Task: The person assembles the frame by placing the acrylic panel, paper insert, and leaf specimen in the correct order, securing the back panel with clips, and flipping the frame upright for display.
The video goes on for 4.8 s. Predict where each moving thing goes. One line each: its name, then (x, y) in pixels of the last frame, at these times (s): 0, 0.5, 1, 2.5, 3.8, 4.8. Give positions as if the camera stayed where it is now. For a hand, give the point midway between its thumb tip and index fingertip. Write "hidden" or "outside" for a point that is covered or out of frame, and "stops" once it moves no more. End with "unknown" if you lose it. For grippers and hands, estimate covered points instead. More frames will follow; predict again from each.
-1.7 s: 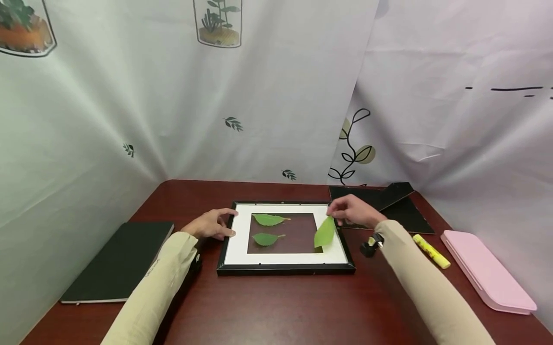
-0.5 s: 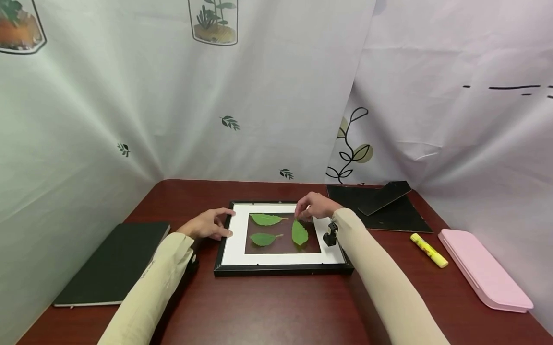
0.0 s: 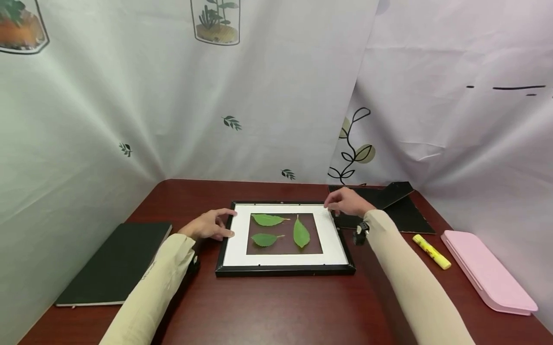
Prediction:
black back panel with stand: (385, 206) (385, 206) (374, 208) (356, 199) (287, 209) (286, 222)
left hand: (229, 227) (229, 227) (229, 227) (228, 226) (255, 202) (234, 213)
right hand: (325, 209) (370, 210) (381, 202) (364, 186) (309, 195) (332, 210)

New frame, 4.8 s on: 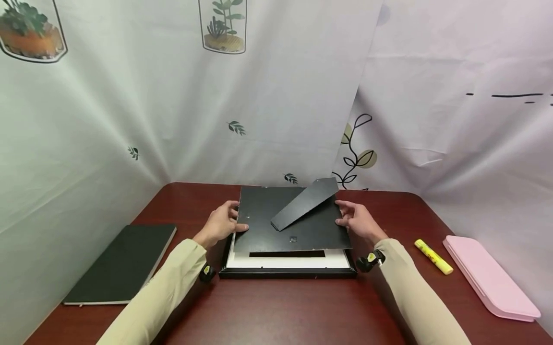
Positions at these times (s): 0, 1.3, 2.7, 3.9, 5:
black back panel with stand: (290, 220) (287, 237) stops
left hand: (238, 215) (226, 236) (226, 234) (233, 236) (233, 235)
right hand: (334, 212) (330, 227) (324, 241) (321, 251) unknown

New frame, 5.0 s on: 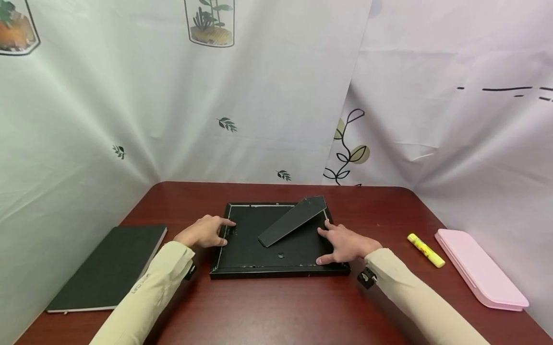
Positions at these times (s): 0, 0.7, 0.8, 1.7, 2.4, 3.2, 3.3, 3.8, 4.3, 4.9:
left hand: (225, 235) (237, 242) (239, 242) (244, 247) (249, 248) (242, 239) (242, 239) (243, 240) (242, 238) (223, 233)

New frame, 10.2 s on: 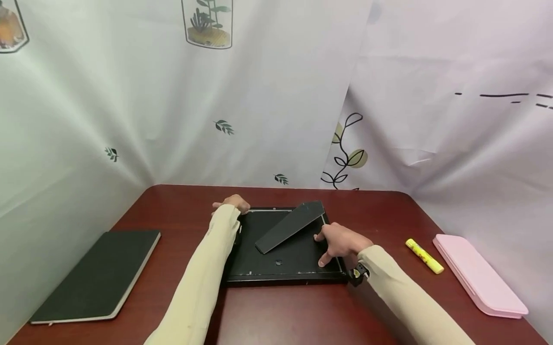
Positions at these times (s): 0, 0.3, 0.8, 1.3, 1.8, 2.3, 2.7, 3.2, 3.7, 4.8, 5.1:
left hand: (237, 210) (237, 207) (226, 220) (221, 235) (220, 235) (220, 235) (220, 236) (220, 235) (219, 236) (212, 260) (208, 273)
right hand: (315, 255) (314, 252) (296, 217) (293, 216) (292, 217) (291, 217) (290, 221) (292, 223) (291, 222) (318, 241) (323, 266)

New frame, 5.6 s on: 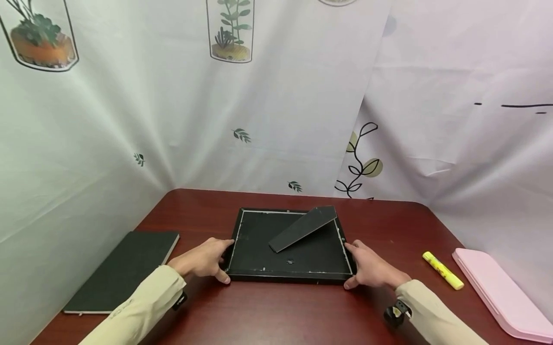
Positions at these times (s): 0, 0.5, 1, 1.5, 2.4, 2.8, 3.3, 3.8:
black back panel with stand: (290, 241) (291, 236) (291, 234) (290, 233) (285, 210) (280, 199) (280, 191) (285, 189)
black picture frame: (290, 244) (291, 239) (291, 237) (290, 236) (282, 213) (278, 202) (278, 194) (281, 192)
left hand: (226, 265) (229, 258) (230, 255) (231, 246) (230, 189) (238, 167) (247, 155) (266, 155)
right hand: (342, 269) (342, 261) (340, 260) (341, 257) (323, 258) (310, 258) (302, 258) (297, 250)

